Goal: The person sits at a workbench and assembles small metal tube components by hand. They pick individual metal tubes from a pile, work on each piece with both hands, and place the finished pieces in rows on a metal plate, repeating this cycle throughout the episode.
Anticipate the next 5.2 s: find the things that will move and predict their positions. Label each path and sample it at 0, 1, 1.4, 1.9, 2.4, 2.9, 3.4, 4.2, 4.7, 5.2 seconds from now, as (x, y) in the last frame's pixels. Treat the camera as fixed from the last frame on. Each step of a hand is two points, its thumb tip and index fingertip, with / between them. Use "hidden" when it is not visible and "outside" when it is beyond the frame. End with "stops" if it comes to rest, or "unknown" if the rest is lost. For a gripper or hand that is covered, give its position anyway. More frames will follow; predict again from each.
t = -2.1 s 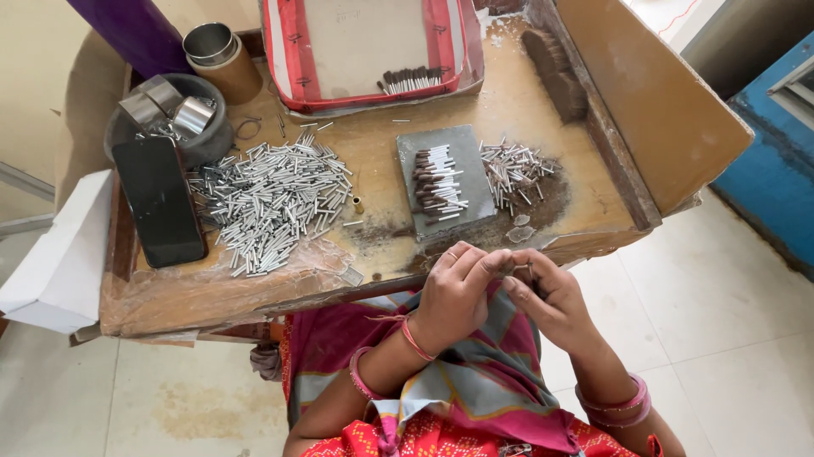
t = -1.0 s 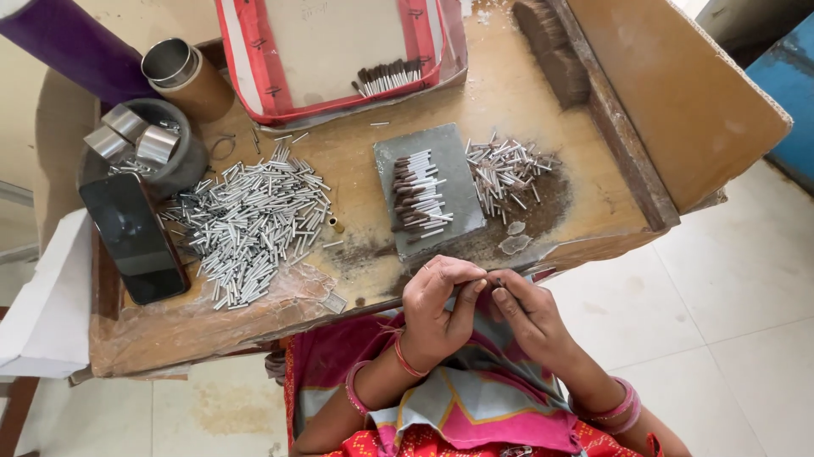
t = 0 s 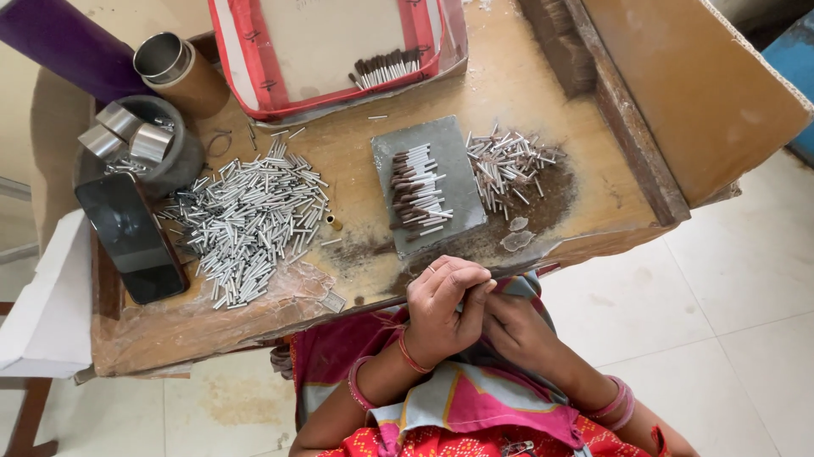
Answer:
small metal tube with bristles: hidden (505, 281) (502, 281) (498, 276) (501, 292) (512, 299) (507, 299) (498, 305) (480, 310) hidden
left hand: (489, 278)/(483, 275) (496, 290)/(494, 284) (494, 287)/(495, 281) (496, 282)/(494, 279) (498, 295)/(495, 292) (502, 309)/(504, 300) (501, 307)/(498, 297) (489, 306)/(484, 300) (475, 318)/(469, 312) (412, 242)/(405, 230)
right hand: (484, 313)/(477, 308) (520, 293)/(509, 280) (520, 297)/(510, 281) (519, 295)/(508, 271) (510, 306)/(500, 272) (514, 308)/(519, 302) (515, 307)/(519, 300) (510, 312)/(508, 308) (497, 312)/(497, 303) (497, 235)/(497, 229)

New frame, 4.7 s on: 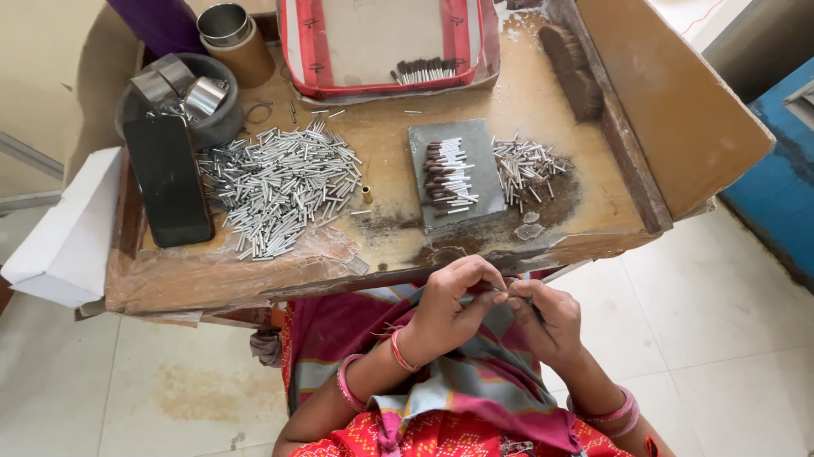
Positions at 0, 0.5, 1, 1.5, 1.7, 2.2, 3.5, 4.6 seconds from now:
left hand: (499, 294)/(497, 287) (449, 222)/(446, 210) (438, 229)/(439, 214) (440, 227)/(435, 203) (439, 226)/(436, 201) (439, 223)/(434, 197) (441, 221)/(440, 205) (441, 220)/(443, 205)
right hand: (513, 297)/(514, 289) (523, 225)/(523, 220) (464, 210)/(464, 198) (462, 208)/(459, 195) (459, 210)/(457, 194) (459, 216)/(455, 200) (464, 195)/(464, 179) (465, 190)/(459, 175)

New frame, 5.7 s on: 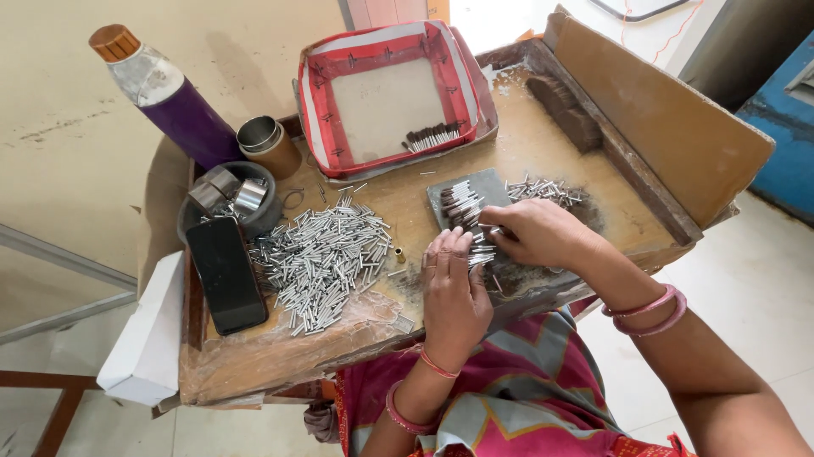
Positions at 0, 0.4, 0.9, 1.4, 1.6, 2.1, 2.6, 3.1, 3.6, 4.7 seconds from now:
left hand: (477, 266)/(469, 235) (478, 268)/(479, 248) (478, 271)/(479, 251) (478, 269)/(478, 241) (479, 268)/(480, 246) (481, 270)/(479, 248) (480, 268)/(474, 240) (480, 268)/(478, 244) (480, 269)/(479, 246) (483, 266)/(479, 239)
right hand: (493, 237)/(484, 222) (486, 221)/(483, 211) (493, 234)/(493, 227) (495, 228)/(492, 215) (492, 221)/(493, 213) (483, 225)/(478, 216) (486, 235)/(487, 223) (480, 219)/(479, 210) (486, 224)/(486, 216) (488, 227)/(482, 215)

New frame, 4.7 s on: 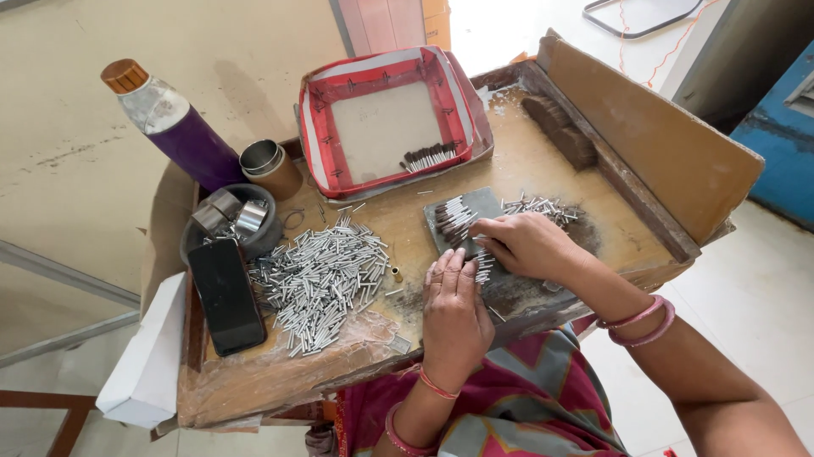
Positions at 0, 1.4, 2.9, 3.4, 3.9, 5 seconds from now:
right hand: (482, 246)/(476, 234) (476, 237)/(471, 225) (465, 227)/(461, 215) (472, 224)/(476, 218) (479, 241)/(481, 231) (479, 239)/(485, 233)

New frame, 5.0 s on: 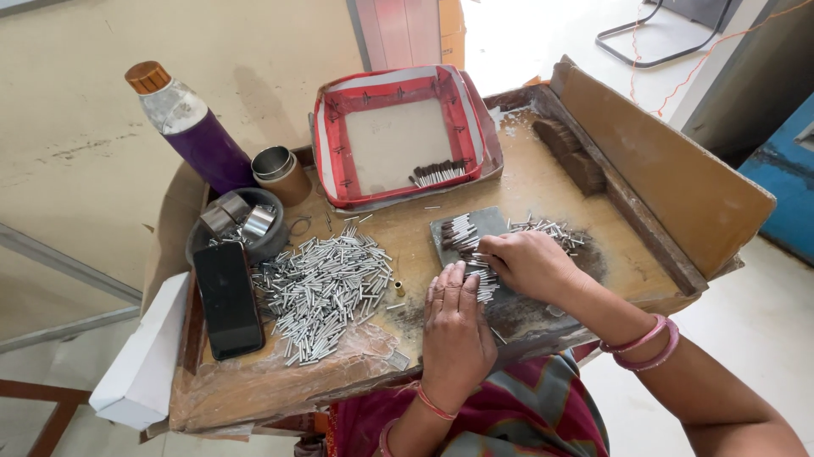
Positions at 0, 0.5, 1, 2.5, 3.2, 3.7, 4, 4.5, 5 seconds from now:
left hand: (479, 307)/(473, 274) (478, 313)/(470, 260) (480, 307)/(465, 258) (479, 306)/(474, 267) stops
right hand: (483, 259)/(489, 253) (487, 262)/(485, 254) (491, 249)/(487, 242) (493, 265)/(491, 257) (484, 244)/(481, 232) (476, 244)/(474, 232) (473, 239)/(469, 226) (471, 234)/(468, 224) (479, 241)/(478, 229)

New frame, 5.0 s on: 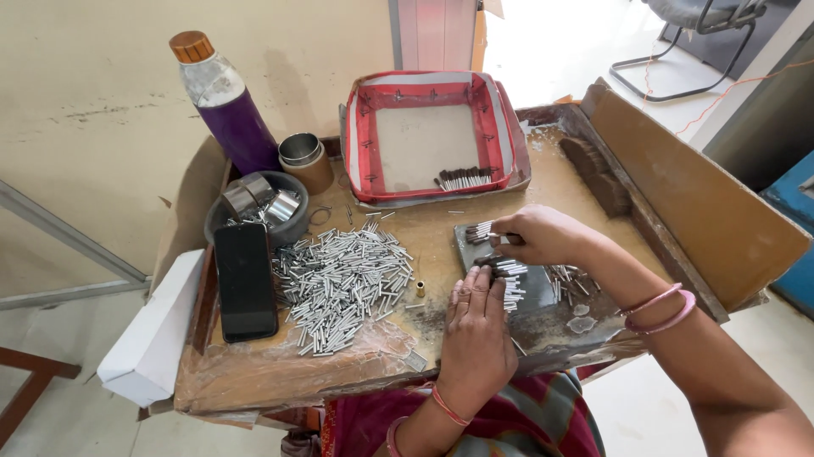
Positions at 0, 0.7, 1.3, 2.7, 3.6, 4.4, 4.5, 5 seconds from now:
small metal tube with bristles: hidden hidden hidden (532, 298) (538, 222) (607, 279) (608, 294) (587, 332)
left hand: (501, 323)/(498, 277) (501, 323)/(498, 278) (502, 323)/(499, 277) (500, 303)/(490, 258) (496, 284)/(498, 230) (533, 303)/(530, 270) (569, 329)/(574, 313) (575, 323)/(576, 318)
right hand: (499, 249)/(498, 238) (493, 236)/(486, 222) (491, 233)/(484, 220) (527, 308)/(536, 301) (539, 228)/(519, 235) (599, 299)/(608, 298) (595, 317)/(601, 317) (615, 356)/(601, 329)

